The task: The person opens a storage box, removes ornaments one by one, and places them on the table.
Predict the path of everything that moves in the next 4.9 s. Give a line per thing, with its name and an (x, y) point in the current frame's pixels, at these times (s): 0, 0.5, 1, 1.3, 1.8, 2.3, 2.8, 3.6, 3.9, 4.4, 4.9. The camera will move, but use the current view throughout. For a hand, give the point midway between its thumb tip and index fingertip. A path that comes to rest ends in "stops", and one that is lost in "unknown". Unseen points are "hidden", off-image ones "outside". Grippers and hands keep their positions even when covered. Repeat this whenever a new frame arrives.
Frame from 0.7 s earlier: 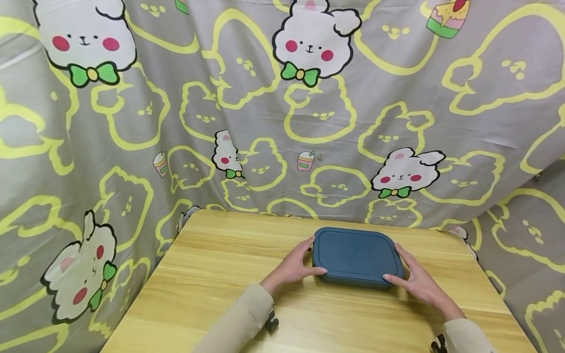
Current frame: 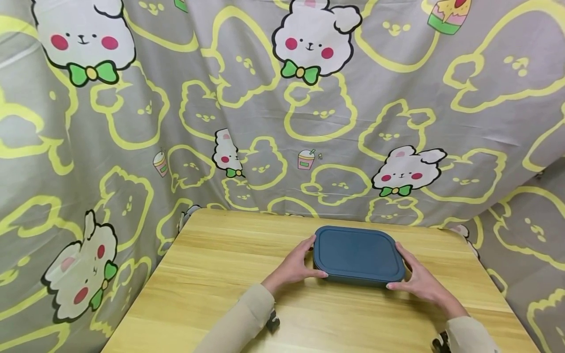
right hand: (395, 264) (395, 263) (396, 262) (396, 262) (396, 261) (397, 263) (397, 262) (399, 258) (400, 255) (404, 259) (410, 264)

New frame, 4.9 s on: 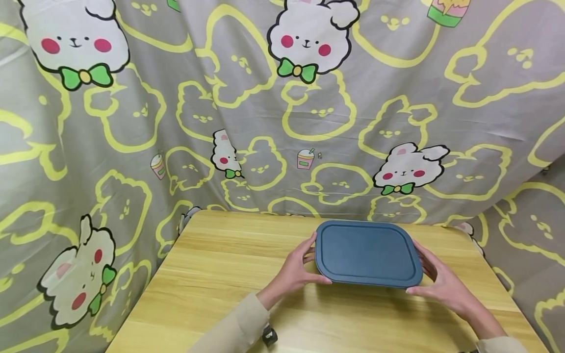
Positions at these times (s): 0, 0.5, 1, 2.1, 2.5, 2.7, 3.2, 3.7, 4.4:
blue box lid: (368, 254) (368, 262) (367, 275) (363, 305) (366, 313) (366, 315) stops
left hand: (324, 257) (321, 266) (319, 277) (311, 297) (313, 306) (314, 309) stops
right hand: (413, 265) (415, 275) (417, 283) (413, 302) (416, 309) (416, 312) (413, 314) (411, 315) (411, 318)

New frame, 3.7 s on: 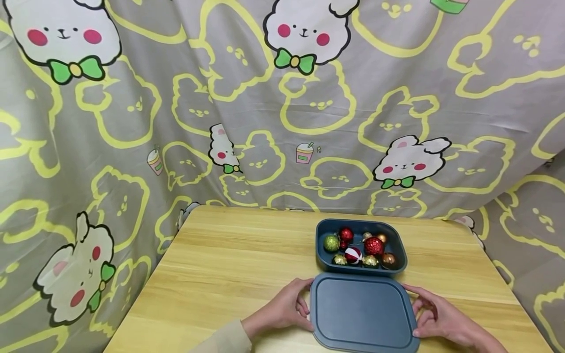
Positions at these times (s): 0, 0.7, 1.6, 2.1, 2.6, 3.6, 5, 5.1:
left hand: (315, 305) (315, 307) (315, 307) (314, 302) (312, 267) (331, 236) (337, 244) (337, 244)
right hand: (410, 310) (410, 313) (410, 314) (412, 311) (423, 268) (405, 228) (398, 229) (398, 229)

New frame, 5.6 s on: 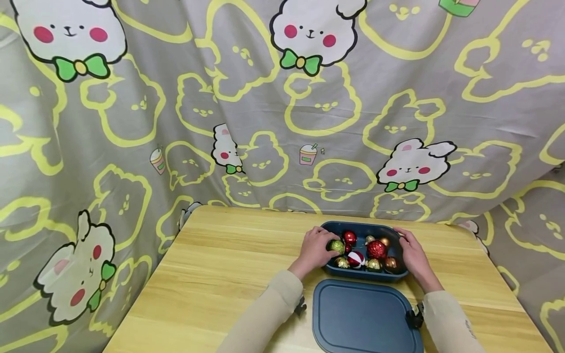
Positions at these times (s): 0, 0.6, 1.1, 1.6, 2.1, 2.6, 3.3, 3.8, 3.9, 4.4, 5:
green glitter ball ornament: (337, 247) (338, 244) (338, 242) (339, 241) (333, 236) (326, 231) (310, 229) (307, 233) (306, 233) (308, 240) (309, 242)
left hand: (341, 247) (342, 245) (341, 241) (342, 240) (336, 235) (328, 231) (312, 229) (308, 233) (308, 234) (309, 240) (311, 242)

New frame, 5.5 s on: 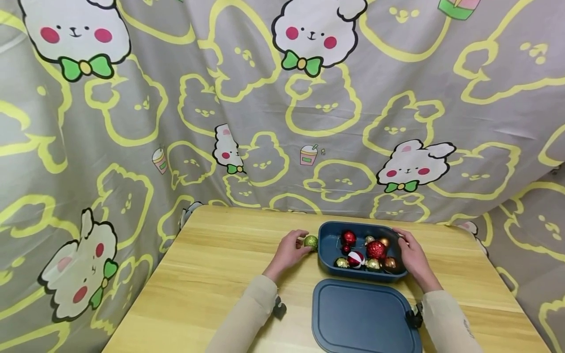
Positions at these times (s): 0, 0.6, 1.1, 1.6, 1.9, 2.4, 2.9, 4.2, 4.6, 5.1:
left hand: (310, 243) (314, 238) (333, 234) (354, 244) (362, 249) (365, 259) (365, 263) (365, 255) (369, 266) (368, 264)

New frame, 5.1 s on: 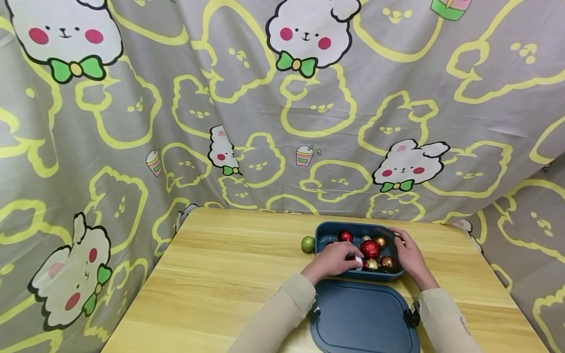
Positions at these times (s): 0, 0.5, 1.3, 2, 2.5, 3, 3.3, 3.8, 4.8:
red and white striped ball ornament: (356, 261) (355, 254) (349, 243) (325, 230) (306, 229) (296, 233) (294, 236) stops
left hand: (365, 264) (363, 251) (353, 240) (327, 227) (307, 225) (297, 229) (296, 232) (295, 236) (295, 237)

